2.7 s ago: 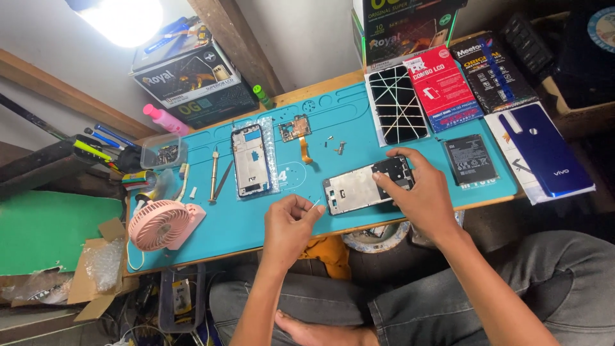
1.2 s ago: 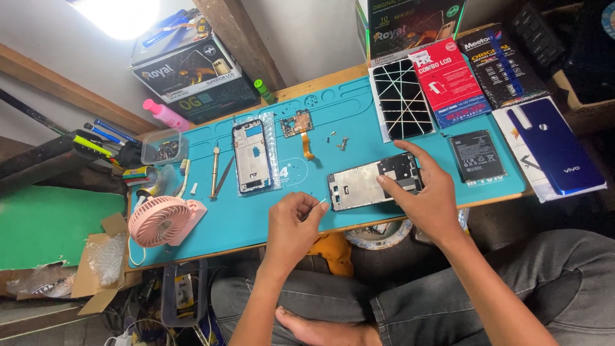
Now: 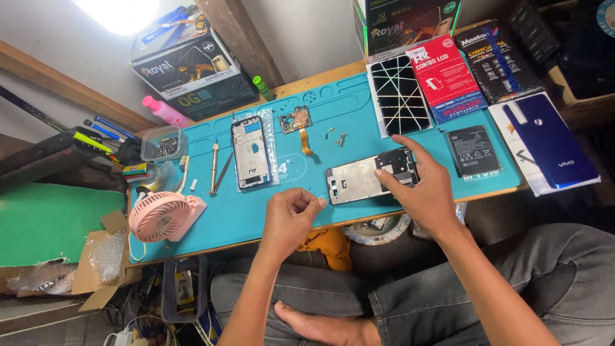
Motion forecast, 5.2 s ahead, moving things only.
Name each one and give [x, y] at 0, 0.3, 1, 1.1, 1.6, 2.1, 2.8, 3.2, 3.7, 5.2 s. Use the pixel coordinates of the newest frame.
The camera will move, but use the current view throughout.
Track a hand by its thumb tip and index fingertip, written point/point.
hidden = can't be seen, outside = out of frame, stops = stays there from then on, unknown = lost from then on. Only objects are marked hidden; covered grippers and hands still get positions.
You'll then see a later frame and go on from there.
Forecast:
left hand: [321, 202]/[318, 209] [322, 202]/[319, 208] [320, 197]/[317, 205] [321, 197]/[318, 205] [321, 188]/[318, 197] [323, 195]/[319, 202] [323, 195]/[318, 204] [322, 200]/[318, 209] [321, 195]/[318, 204] [324, 200]/[318, 209]

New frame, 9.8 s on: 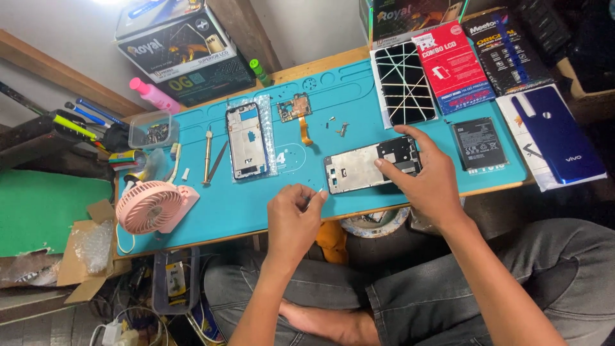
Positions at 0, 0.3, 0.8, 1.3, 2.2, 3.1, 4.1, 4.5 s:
metal tweezers: [309, 203] [310, 203] [308, 198] [307, 190] [305, 188] [308, 200] [281, 208] [278, 204]
left hand: [321, 194]/[318, 205] [319, 194]/[316, 206] [319, 189]/[316, 199] [321, 182]/[315, 190] [318, 182]/[314, 189] [322, 193]/[318, 201] [288, 202]/[299, 204] [291, 193]/[292, 203]

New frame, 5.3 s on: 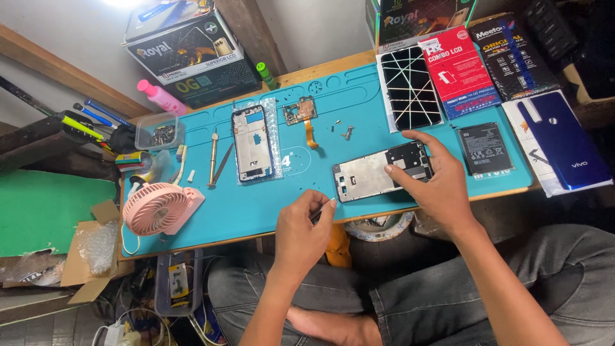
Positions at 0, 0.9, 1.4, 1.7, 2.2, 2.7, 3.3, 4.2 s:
metal tweezers: [318, 212] [317, 209] [314, 194] [315, 191] [314, 185] [313, 177] [312, 192] [319, 209]
left hand: [328, 202]/[330, 211] [329, 196]/[330, 206] [327, 183]/[328, 190] [327, 179]/[328, 187] [326, 177]/[326, 184] [325, 172]/[324, 177] [325, 187]/[325, 193] [330, 202]/[329, 209]

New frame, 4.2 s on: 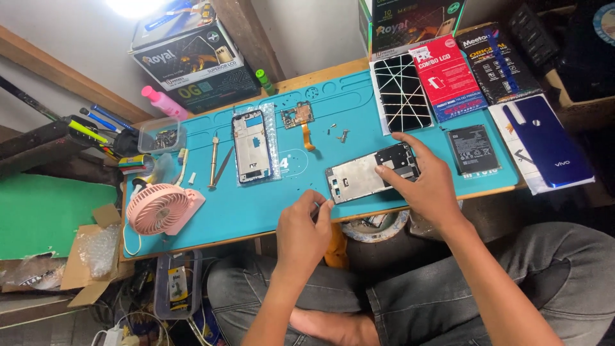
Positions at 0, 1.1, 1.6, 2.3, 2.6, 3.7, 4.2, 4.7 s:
silver and black phone chassis: [373, 174] [373, 173] [372, 172] [377, 172] [378, 171] [382, 165] stops
metal tweezers: [316, 211] [310, 200] [311, 200] [264, 209] stops
cream toothbrush: [183, 168] [183, 168] [183, 168] [183, 168] [183, 168] hidden [227, 146] [193, 91]
left hand: [326, 203]/[326, 210] [321, 190]/[324, 192] [320, 193]/[323, 195] [261, 204]/[270, 200] [249, 197]/[244, 187] [203, 149]/[204, 151] [213, 148]/[212, 145] [194, 98]/[191, 100]
right hand: [378, 172]/[394, 135] [377, 171]/[394, 133] [376, 170]/[394, 134] [382, 169]/[397, 132] [385, 172]/[396, 136] [388, 167]/[403, 128] stops

